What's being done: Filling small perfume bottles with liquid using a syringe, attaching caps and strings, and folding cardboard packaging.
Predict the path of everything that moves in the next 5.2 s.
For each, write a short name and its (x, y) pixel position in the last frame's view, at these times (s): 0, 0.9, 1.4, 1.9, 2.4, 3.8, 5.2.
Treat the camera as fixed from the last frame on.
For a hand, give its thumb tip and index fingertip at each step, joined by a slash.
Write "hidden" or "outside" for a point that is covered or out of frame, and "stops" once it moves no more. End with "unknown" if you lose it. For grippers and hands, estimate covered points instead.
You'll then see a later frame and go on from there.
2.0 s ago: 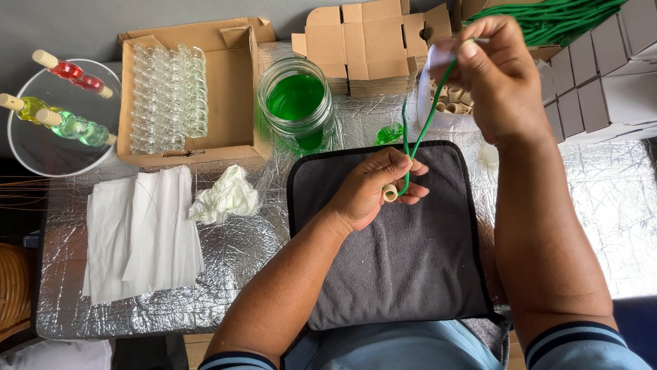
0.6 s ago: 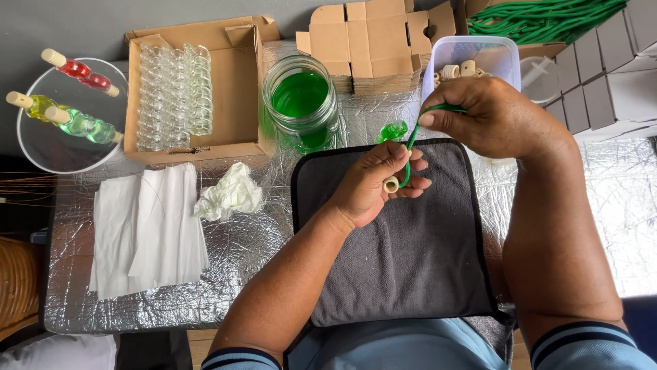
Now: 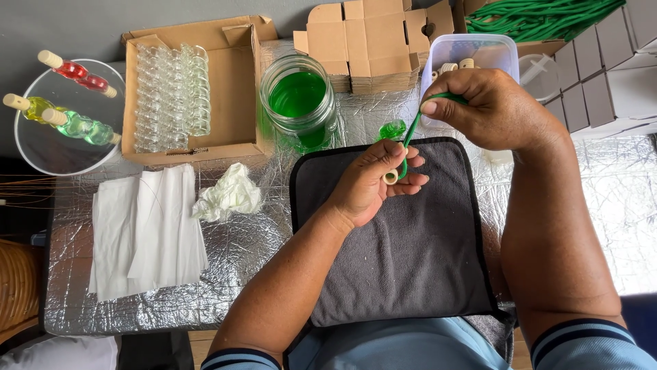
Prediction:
wooden cap with green cord: (392, 177) (393, 168) (395, 165) (393, 160) (394, 153) (383, 147) (450, 85)
small glass bottle of green perfume: (392, 131) (392, 131) (392, 131) (392, 131) hidden hidden (422, 118)
left hand: (401, 149)/(410, 155) (398, 149)/(403, 155) (397, 147)/(404, 153) (396, 143)/(399, 146) (410, 169)/(386, 126) (393, 155)/(350, 101) (438, 118)/(428, 111)
right hand: (424, 107)/(424, 112) (429, 93)/(427, 92) (438, 74)/(440, 83) (456, 79)/(458, 82) (412, 178)/(394, 134) (390, 158)/(364, 135) (458, 94)/(439, 74)

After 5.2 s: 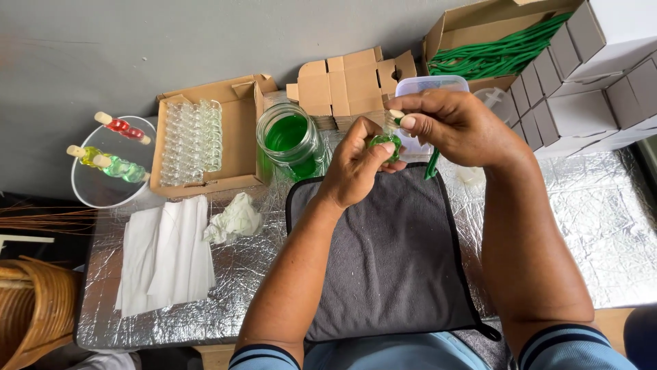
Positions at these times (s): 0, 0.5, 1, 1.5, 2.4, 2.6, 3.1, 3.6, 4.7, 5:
left hand: (392, 143)/(388, 139) (387, 131)/(391, 125) (382, 136)/(402, 132) (389, 144)/(395, 128) (394, 144)/(373, 139) (388, 144)/(372, 141) (386, 142)/(377, 129) (393, 145)/(382, 137) (387, 151)/(395, 135) (391, 155)/(393, 136)

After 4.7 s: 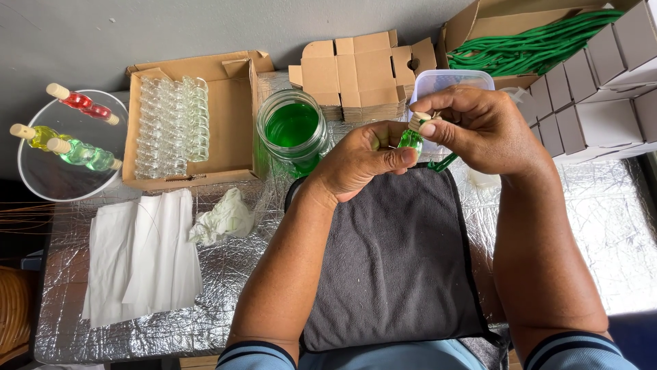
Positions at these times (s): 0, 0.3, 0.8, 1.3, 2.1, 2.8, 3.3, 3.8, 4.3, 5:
wooden cap with green cord: (420, 121) (417, 124) (413, 122) (415, 120) (427, 115) (422, 116) (420, 107) (420, 111) (418, 106) (417, 117)
small glass bottle of green perfume: (410, 143) (409, 148) (402, 144) (403, 142) (414, 140) (408, 137) (408, 130) (409, 130) (408, 127) (403, 127)
left hand: (414, 155)/(422, 137) (416, 160)/(416, 137) (421, 159)/(408, 136) (416, 153)/(410, 142) (397, 125)/(427, 132) (416, 139)/(411, 131) (423, 136)/(404, 122) (425, 139)/(416, 129) (420, 135)/(414, 120) (416, 137)/(411, 118)
right hand: (423, 129)/(413, 112) (420, 132)/(411, 115) (416, 130)/(406, 110) (422, 128)/(406, 108) (432, 123)/(415, 105) (425, 124)/(414, 103) (437, 107)/(420, 92) (430, 112)/(415, 103) (449, 102)/(423, 78) (417, 129)/(409, 105)

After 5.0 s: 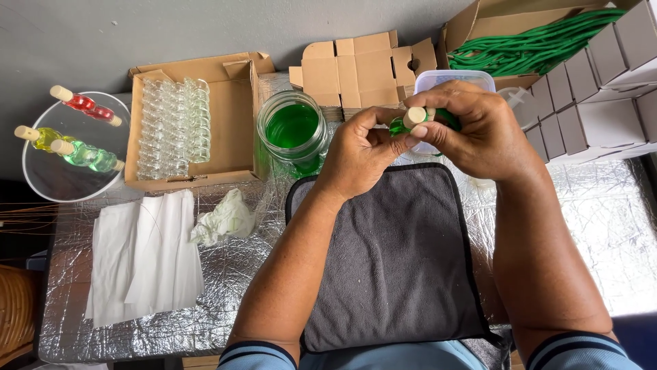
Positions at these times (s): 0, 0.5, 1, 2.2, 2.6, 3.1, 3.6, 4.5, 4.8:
wooden cap with green cord: (416, 117) (418, 114) (399, 124) (396, 141) stops
small glass bottle of green perfume: (402, 127) (404, 127) (391, 131) (388, 151) stops
flat cardboard box blank: (357, 71) (357, 71) (357, 71) (357, 71) (357, 71) (351, 70) (345, 61) (403, 166) (374, 253)
left hand: (415, 138)/(410, 118) (415, 140)/(408, 115) (367, 126)/(358, 90) (265, 84)/(267, 86) (256, 81)/(266, 93) (256, 82)/(263, 82) (253, 82)/(260, 82) (216, 100)/(241, 83) (311, 171)/(307, 143)
right hand: (416, 130)/(408, 105) (414, 130)/(408, 104) (394, 137)/(394, 118) (376, 119)/(372, 91) (377, 107)/(371, 86) (373, 99)/(370, 87) (375, 72)/(372, 87) (448, 214)/(439, 216) (421, 297)/(418, 288)

